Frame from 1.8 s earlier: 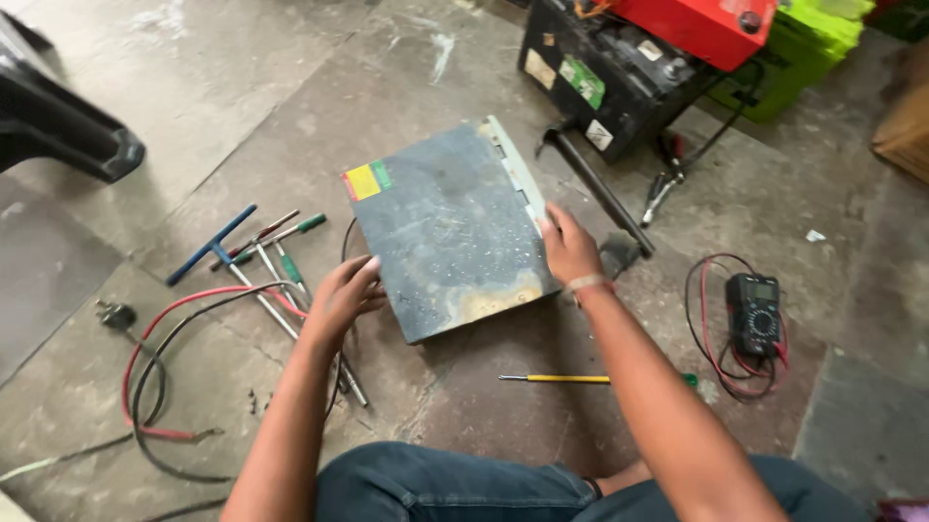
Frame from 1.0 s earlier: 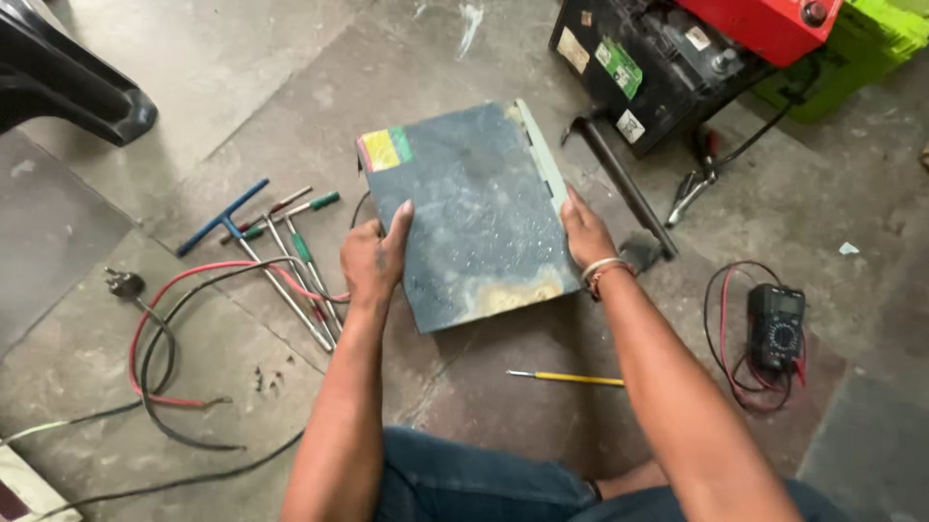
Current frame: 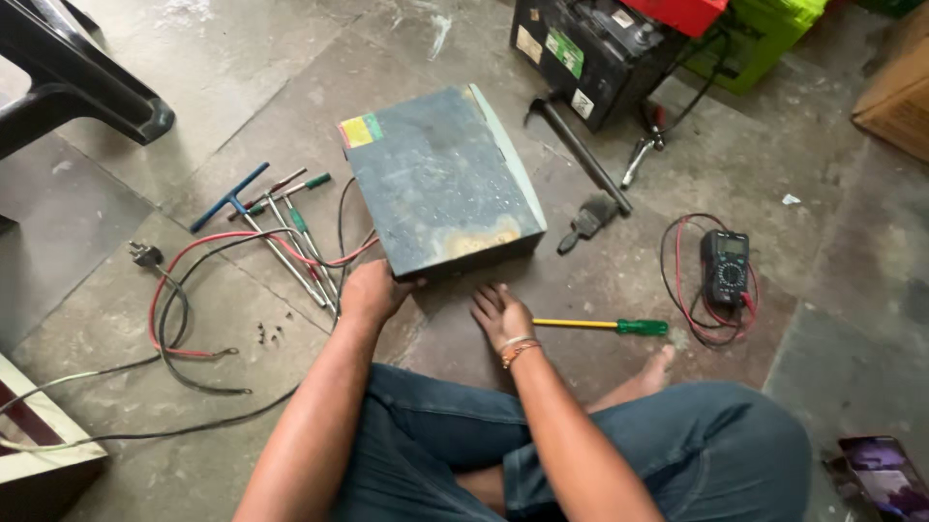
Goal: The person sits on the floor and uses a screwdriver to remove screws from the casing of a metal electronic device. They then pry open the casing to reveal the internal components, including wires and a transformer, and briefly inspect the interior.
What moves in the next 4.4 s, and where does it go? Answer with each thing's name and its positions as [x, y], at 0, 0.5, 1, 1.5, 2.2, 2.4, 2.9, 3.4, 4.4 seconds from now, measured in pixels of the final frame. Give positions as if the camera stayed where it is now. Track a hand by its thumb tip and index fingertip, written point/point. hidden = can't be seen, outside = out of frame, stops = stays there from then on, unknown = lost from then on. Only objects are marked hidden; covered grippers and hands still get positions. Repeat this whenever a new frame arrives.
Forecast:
grey metal cover with yellow sticker: [440, 181] [440, 192] [435, 197] [436, 192] [434, 191] [436, 191] [442, 178] [444, 160] [425, 170]
left hand: [423, 283]/[398, 276] [425, 297]/[398, 294] [419, 306]/[397, 301] [407, 305]/[390, 298] [406, 297]/[385, 296] [406, 298]/[379, 298] [411, 268]/[385, 281] [406, 267]/[396, 269] [380, 266]/[388, 256]
right hand: [506, 285]/[494, 282] [502, 283]/[496, 277] [515, 280]/[506, 277] [622, 188]/[610, 193] [590, 285]/[602, 271] [592, 331]/[591, 323] [549, 290]/[553, 254] [467, 227]/[476, 164] [437, 256]/[450, 209]

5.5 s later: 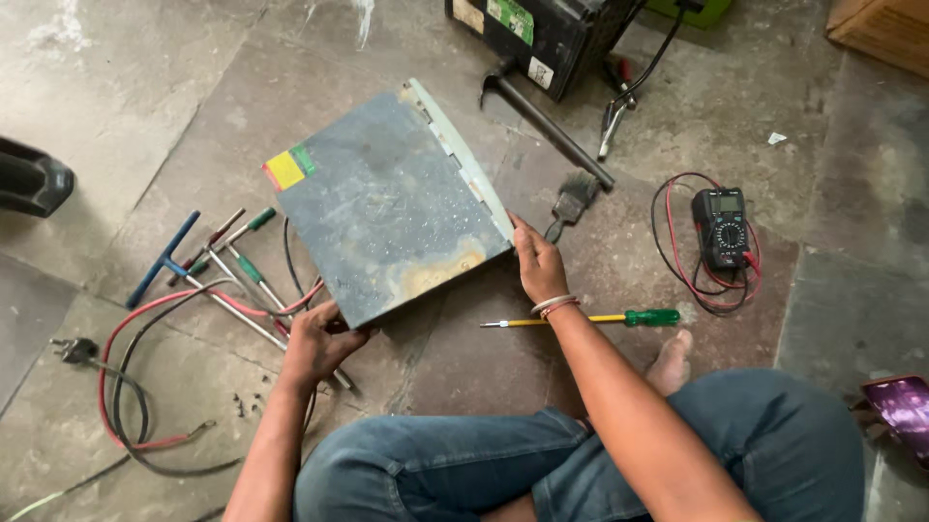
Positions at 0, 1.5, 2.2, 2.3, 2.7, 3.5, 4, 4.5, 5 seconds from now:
grey metal inverter unit with pale front panel: [393, 207] [380, 201] [423, 183] [423, 183] [427, 178] [445, 174] [446, 169] [448, 166] [453, 176]
grey metal cover with yellow sticker: [386, 207] [373, 201] [420, 189] [420, 189] [422, 183] [438, 177] [440, 172] stops
left hand: [367, 334]/[363, 316] [359, 336]/[355, 317] [391, 249]/[404, 229] [326, 162]/[320, 150] [331, 137]/[355, 174] [496, 165]/[490, 126] [566, 164]/[558, 135] [564, 161]/[558, 137] [574, 179]/[576, 155]
right hand: [518, 231]/[508, 215] [485, 178]/[483, 165] [541, 128]/[564, 115] [560, 155]/[563, 165] [533, 200]/[508, 220] [519, 223]/[511, 223] [513, 221]/[502, 238] [543, 197]/[536, 203] [555, 188]/[550, 187]

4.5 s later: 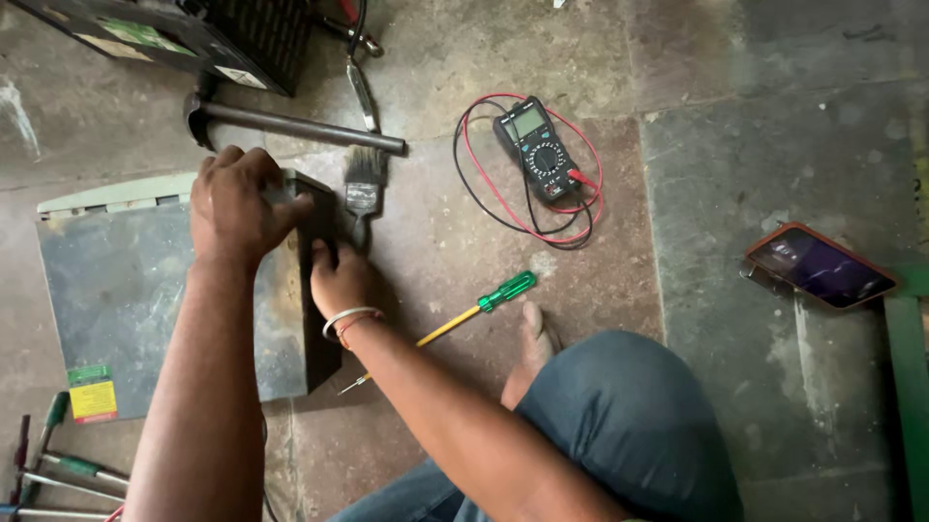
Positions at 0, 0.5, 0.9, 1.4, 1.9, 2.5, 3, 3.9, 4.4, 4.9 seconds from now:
grey metal inverter unit with pale front panel: [181, 290] [193, 298] [211, 302] [220, 315] [224, 317] [209, 300] [189, 316] [189, 316] [189, 316] [195, 306]
grey metal cover with yellow sticker: [171, 304] [176, 311] [199, 311] [203, 327] [206, 331] [199, 313] [177, 331] [177, 331] [177, 331] [184, 317]
yellow screwdriver shaft: [443, 331] [443, 331] [443, 331] [443, 331] [443, 331] [443, 331] [393, 342] [260, 386] [426, 128] [398, 123]
green screwdriver handle: [507, 291] [507, 291] [507, 291] [507, 291] [507, 291] [507, 291] [504, 276] [330, 486] [369, 442] [323, 423]
left hand: [304, 206]/[273, 186] [319, 231]/[300, 204] [315, 211]/[304, 208] [307, 216]/[290, 213] [313, 219]/[296, 215] [286, 280]/[254, 253] [309, 454]/[295, 445] [337, 507]/[317, 458] [375, 446]/[366, 437] [334, 409]/[314, 403]
right hand: [321, 247]/[328, 246] [325, 230]/[327, 225] [350, 215]/[345, 212] [339, 218]/[342, 221] [339, 219]/[343, 223] [335, 258]/[346, 250] [422, 324]/[418, 316] [281, 419]/[285, 413] [403, 133]/[406, 129] [369, 133]/[377, 129]

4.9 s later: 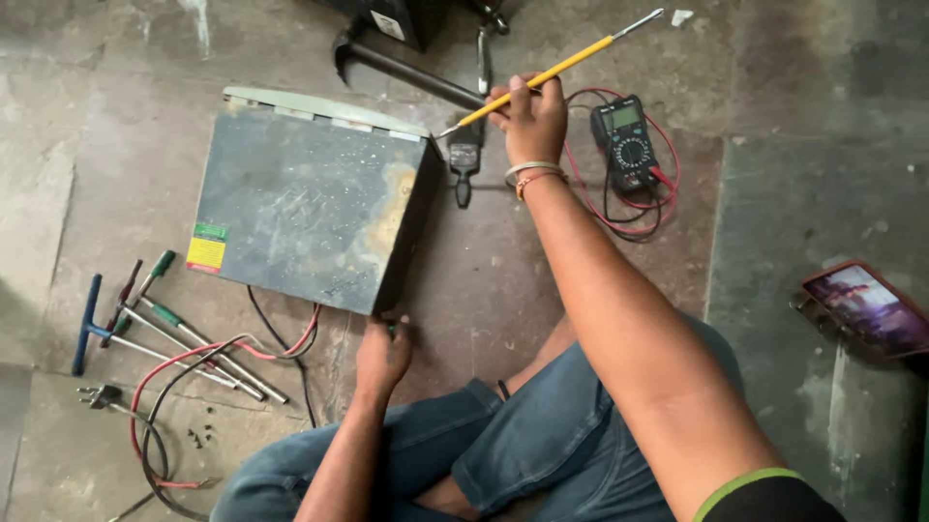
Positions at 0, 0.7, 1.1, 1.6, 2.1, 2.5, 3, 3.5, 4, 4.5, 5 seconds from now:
grey metal inverter unit with pale front panel: [315, 200] [313, 199] [313, 197] [308, 196] [312, 190] [325, 188] [333, 184] [319, 209] stops
yellow screwdriver shaft: [544, 77] [546, 124] [545, 126] [539, 126] [520, 80] [512, 52] [472, 60] [481, 93] [404, 270] [338, 303] [346, 346]
green screwdriver handle: [392, 329] [389, 328] [389, 327] [389, 325] [386, 311] [388, 305] [390, 298] [398, 352] [399, 358] [388, 367] [388, 379]
left hand: [403, 320]/[385, 313] [402, 319]/[387, 316] [404, 319]/[388, 321] [405, 319]/[390, 321] [401, 308]/[391, 317] [403, 299]/[389, 320] [408, 303]/[392, 305] [407, 360]/[406, 343] [450, 343]/[423, 353] [447, 357]/[412, 370] [455, 363]/[439, 353]
right hand: [517, 80]/[521, 80] [532, 115]/[529, 118] [531, 117]/[529, 120] [527, 120]/[526, 120] [514, 83]/[511, 87] [502, 61]/[498, 66] [469, 56]/[461, 58] [474, 92]/[468, 103] [429, 253]/[423, 251] [389, 290]/[382, 289] [389, 347]/[381, 342]

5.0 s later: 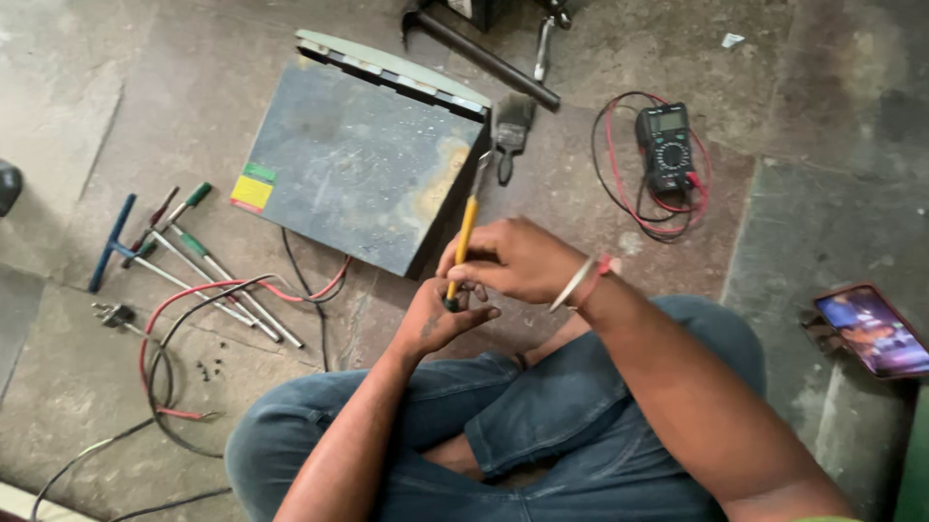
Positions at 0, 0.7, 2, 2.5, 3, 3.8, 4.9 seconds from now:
grey metal cover with yellow sticker: [357, 165] [357, 165] [342, 161] [136, 164] outside outside outside
yellow screwdriver shaft: [467, 232] [455, 252] [501, 306] [505, 295] [511, 267] [535, 239] [550, 229]
green screwdriver handle: [453, 303] hidden [601, 239] [587, 232] [598, 228] [624, 210] [638, 196]
left hand: [493, 316]/[477, 305] [472, 292]/[459, 261] [336, 222]/[343, 219] [156, 278]/[149, 233] outside outside outside
right hand: [457, 274]/[445, 271] [509, 255]/[496, 256] [528, 293]/[521, 280] [520, 294]/[514, 280] [516, 280]/[517, 267] [532, 281]/[527, 269] [539, 281]/[535, 264]

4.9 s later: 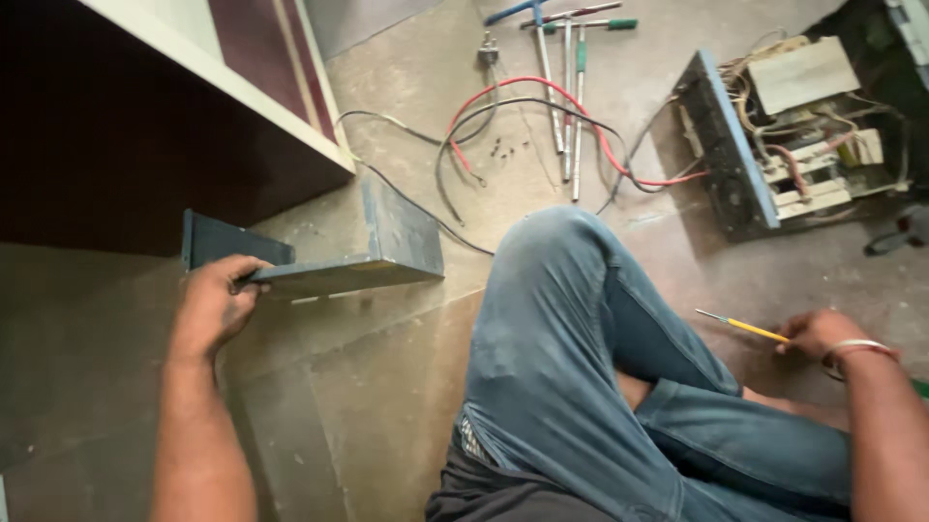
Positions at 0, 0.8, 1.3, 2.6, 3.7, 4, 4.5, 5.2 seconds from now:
grey metal inverter unit with pale front panel: [813, 128] [813, 128] [813, 128] [813, 128] [760, 137] [772, 126] [804, 107] [804, 107]
grey metal cover with yellow sticker: [327, 261] [337, 227] [495, 57] hidden [875, 2] [875, 2] [875, 2] hidden
yellow screwdriver shaft: [762, 332] [663, 333] [676, 348] [706, 403] [706, 403] [706, 403] [807, 330] outside
green screwdriver handle: [922, 389] [820, 392] [853, 440] [843, 443] [843, 443] [843, 443] [752, 327] hidden
left hand: [254, 288]/[269, 268] [358, 181]/[369, 162] [541, 35]/[558, 18] unknown
right hand: [773, 352]/[776, 339] [733, 341]/[734, 336] [764, 359]/[767, 348] [739, 320]/[745, 319] [830, 271]/[860, 251] [757, 349]/[770, 341] [875, 273]/[867, 263] outside

